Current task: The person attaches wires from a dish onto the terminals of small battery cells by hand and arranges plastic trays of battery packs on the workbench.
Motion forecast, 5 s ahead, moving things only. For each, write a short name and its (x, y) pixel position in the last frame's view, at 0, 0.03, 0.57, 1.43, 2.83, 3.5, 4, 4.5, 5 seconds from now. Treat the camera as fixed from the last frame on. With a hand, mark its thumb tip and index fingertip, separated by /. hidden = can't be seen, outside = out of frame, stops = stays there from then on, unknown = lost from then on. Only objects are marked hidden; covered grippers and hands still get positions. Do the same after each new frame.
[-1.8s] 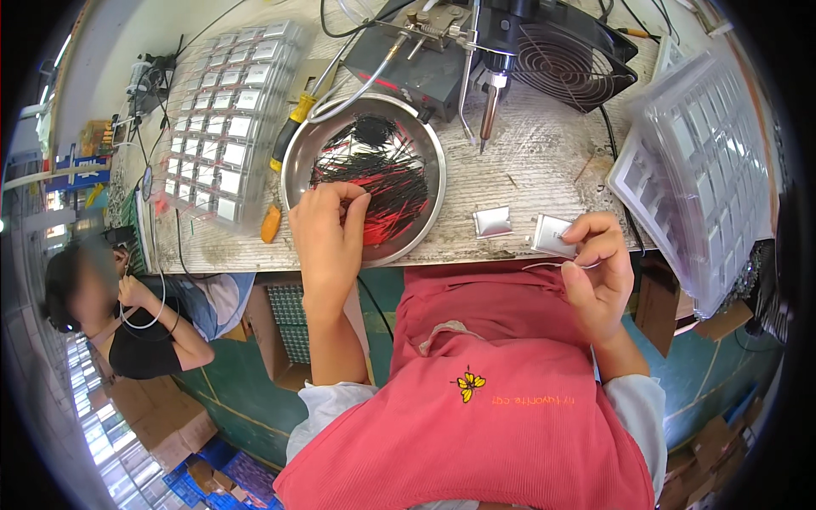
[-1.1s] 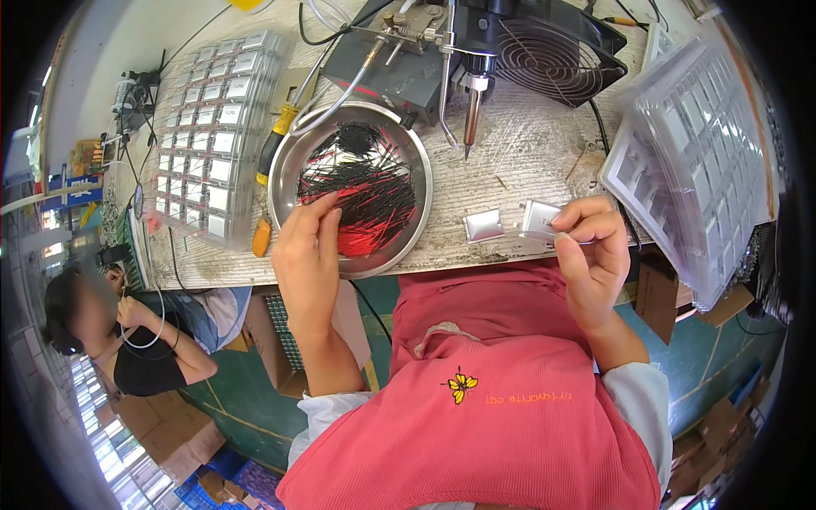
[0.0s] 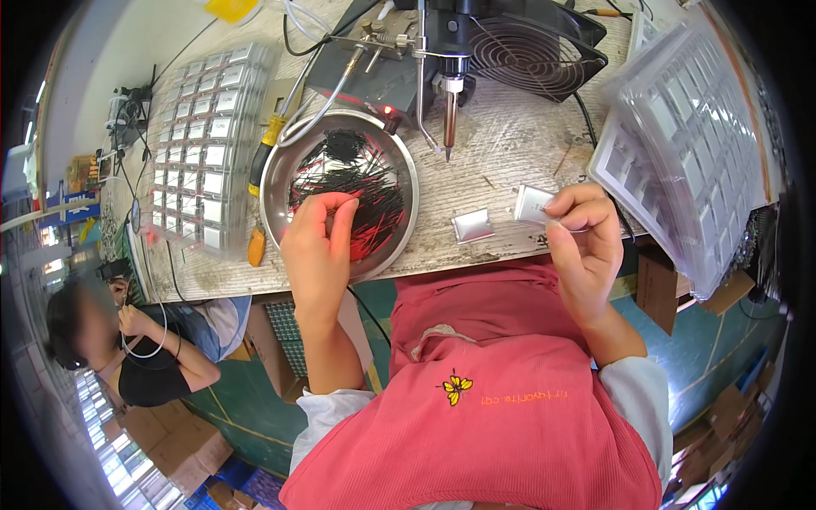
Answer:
silver pouch battery cell: (533, 205) (531, 205) (517, 187) (487, 167) (475, 157) (476, 161) (475, 165) (478, 176) (471, 208)
short red wire: hidden hidden (377, 198) (441, 178) (442, 164) (444, 169) (443, 173) (445, 196) (437, 223)
thin silver solder wire: (548, 223) (546, 223) (526, 198) (498, 169) (487, 165) (485, 170) (484, 173) (490, 171) (483, 213)
left hand: (349, 205)/(345, 204) (349, 206)/(344, 205) (370, 204)/(368, 189) (435, 189)/(428, 187) (434, 177)/(426, 173) (436, 182)/(428, 178) (433, 184)/(427, 175) (437, 206)/(431, 205) (422, 223)/(418, 202)
right hand: (547, 236)/(563, 227) (546, 235)/(563, 226) (528, 211)/(544, 205) (508, 180)/(523, 172) (494, 177)/(512, 166) (492, 182)/(509, 176) (491, 185)/(509, 178) (494, 184)/(508, 176) (485, 218)/(504, 209)

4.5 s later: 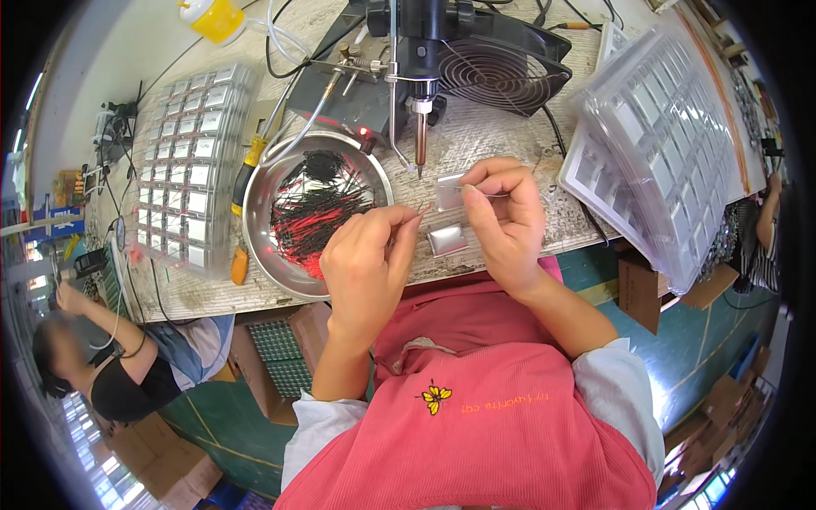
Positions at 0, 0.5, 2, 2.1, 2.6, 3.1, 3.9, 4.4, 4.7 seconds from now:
silver pouch battery cell: (450, 191) (444, 223) (457, 203) (454, 201) (447, 184) stops
short red wire: (420, 212) (412, 238) (415, 230) (412, 227) (412, 210) (409, 209) (412, 206) stops
short black wire: hidden hidden (392, 205) (392, 205) (394, 189) (395, 188) (408, 184) (411, 188) (412, 189)
thin silver solder wire: (462, 186) (456, 226) (471, 194) (467, 191) (458, 172) (454, 171) (455, 175) (454, 179) (455, 182)
left hand: (412, 222)/(406, 221) (398, 239)/(394, 219) (378, 220)/(379, 204) (379, 216)/(377, 204) (380, 203)/(375, 197) (381, 201)/(377, 199) (396, 200)/(390, 196) stops
right hand: (465, 199)/(479, 190) (458, 231)/(476, 221) (475, 204)/(489, 196) (474, 200)/(486, 193) (466, 180)/(477, 174) (462, 179)/(474, 172) (460, 186)/(474, 177) (456, 191)/(471, 183) (455, 193)/(472, 185)

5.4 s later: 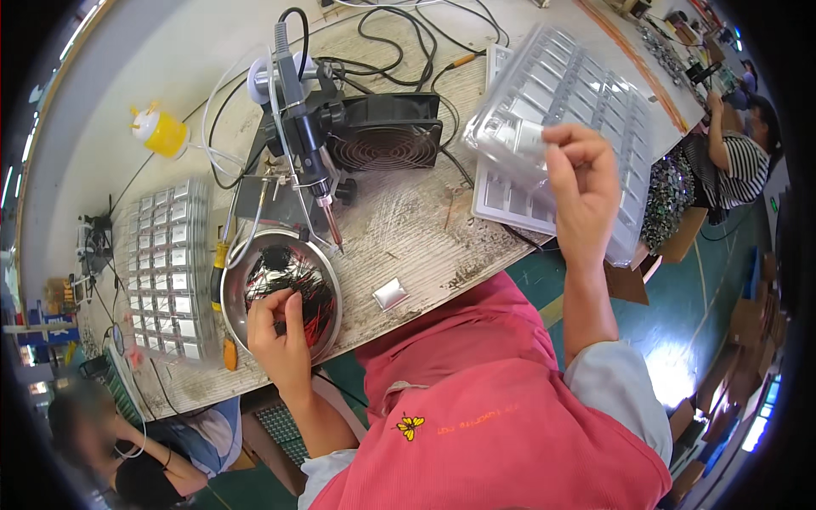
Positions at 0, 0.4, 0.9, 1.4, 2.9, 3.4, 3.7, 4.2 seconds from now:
silver pouch battery cell: (530, 138) (517, 135) (509, 140) stops
silver pouch battery cell: hidden hidden hidden (536, 111) (431, 263) (426, 265) (433, 267) (425, 262)
left hand: (294, 297)/(287, 295) (293, 301)/(287, 301) (287, 305)/(282, 303) (280, 307)/(273, 303) (298, 311)/(296, 299) stops
right hand: (544, 158)/(554, 158) (536, 141)/(543, 139) (527, 103)/(541, 108) (539, 103)/(553, 102) (449, 265)/(459, 261) (439, 279)/(454, 263) (443, 265)/(459, 267) (438, 273)/(447, 266)

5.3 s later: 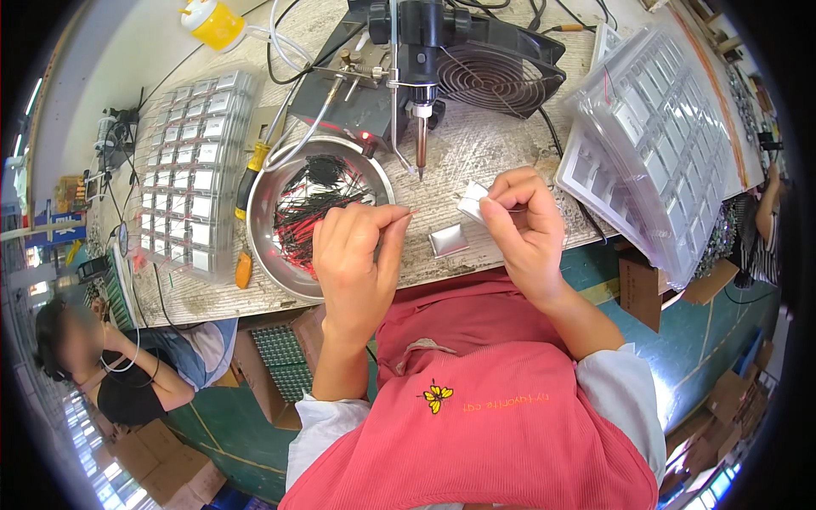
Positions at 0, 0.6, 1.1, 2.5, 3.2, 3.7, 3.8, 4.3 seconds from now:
silver pouch battery cell: (476, 201) (452, 180) (445, 174) (446, 183) (446, 186) (452, 193) (452, 194) (445, 188)
short red wire: (413, 213) (406, 196) (404, 186) (414, 184) (415, 188) (422, 209) (422, 211) (412, 215)
thin silver solder wire: (482, 200) (456, 184) (446, 182) (441, 194) (441, 197) (451, 190) (451, 190) (443, 182)
left hand: (404, 222)/(400, 217) (397, 209)/(392, 205) (394, 200)/(389, 197) (406, 193)/(401, 191) (407, 199)/(402, 198) (412, 217)/(408, 215) (410, 220)/(407, 218) (364, 210)/(357, 198)
right hand: (482, 209)/(498, 209) (457, 190)/(474, 188) (447, 189)/(464, 188) (444, 200)/(462, 198) (445, 204)/(462, 200) (451, 197)/(467, 194) (450, 197)/(466, 195) (444, 191)/(461, 188)

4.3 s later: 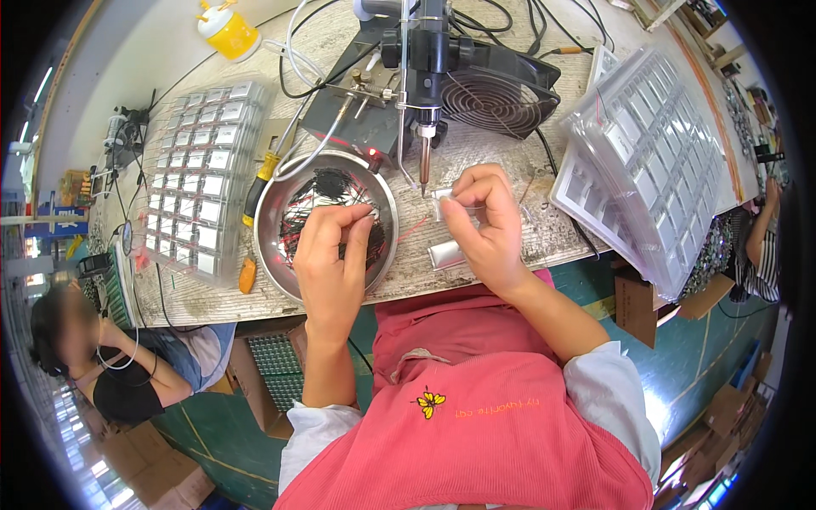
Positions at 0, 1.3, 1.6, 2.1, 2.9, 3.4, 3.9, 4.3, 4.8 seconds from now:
silver pouch battery cell: (445, 204) (444, 205) (443, 207) (442, 207) (657, 133) (643, 121) hidden hidden hidden
silver pouch battery cell: hidden hidden hidden hidden hidden hidden hidden (641, 100) (658, 137)
short black wire: (377, 208) (415, 196) (415, 198) (416, 199) hidden hidden hidden hidden hidden
left hand: (368, 222)/(362, 211) (404, 208)/(399, 200) (404, 211)/(398, 203) (405, 212)/(399, 203) outside/(334, 491) outside/(352, 492) outside/(351, 482) (193, 383)/(261, 372) (344, 237)/(340, 232)
right hand: (444, 207)/(460, 204) (438, 212)/(454, 206) (438, 214)/(453, 209) (438, 214)/(453, 210) (662, 140)/(665, 140) (654, 113)/(656, 121) (671, 96)/(665, 108) (638, 100)/(646, 104) (667, 150)/(683, 151)

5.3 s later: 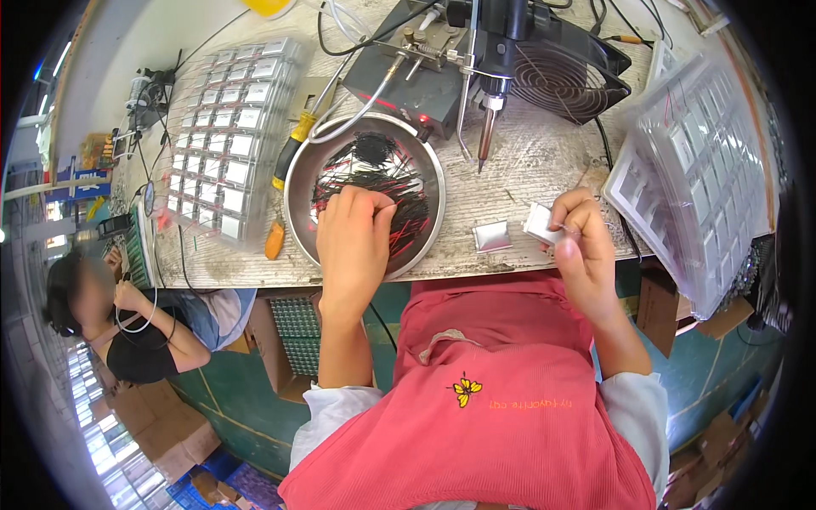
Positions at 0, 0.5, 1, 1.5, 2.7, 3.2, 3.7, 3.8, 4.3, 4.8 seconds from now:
silver pouch battery cell: (543, 223) (532, 211) (528, 205) (520, 202) (510, 185) (503, 171) (499, 171) (499, 173) (499, 179) (499, 180)
short red wire: hidden (399, 200) (450, 198) (467, 198) (472, 198) (466, 182) stops
thin silver solder wire: (565, 232) (541, 231) (528, 215) (518, 211) (502, 196) (494, 181) (489, 182) (489, 183) (486, 189) (487, 190)
left hand: (389, 211)/(384, 207) (387, 214)/(386, 203) (435, 216)/(441, 202) (450, 216)/(458, 205) (453, 212)/(457, 204) (447, 198)/(450, 190) (449, 194)/(451, 188) (451, 195)/(452, 189) (455, 198)/(457, 191) (458, 198)/(456, 193)
right hand: (548, 242)/(565, 239) (536, 236)/(548, 234) (522, 225)/(541, 219) (512, 221)/(531, 214) (502, 204)/(520, 201) (493, 192)/(510, 186) (490, 192)/(508, 186) (489, 192)/(508, 188) (486, 199)/(504, 197) (487, 200)/(504, 199)

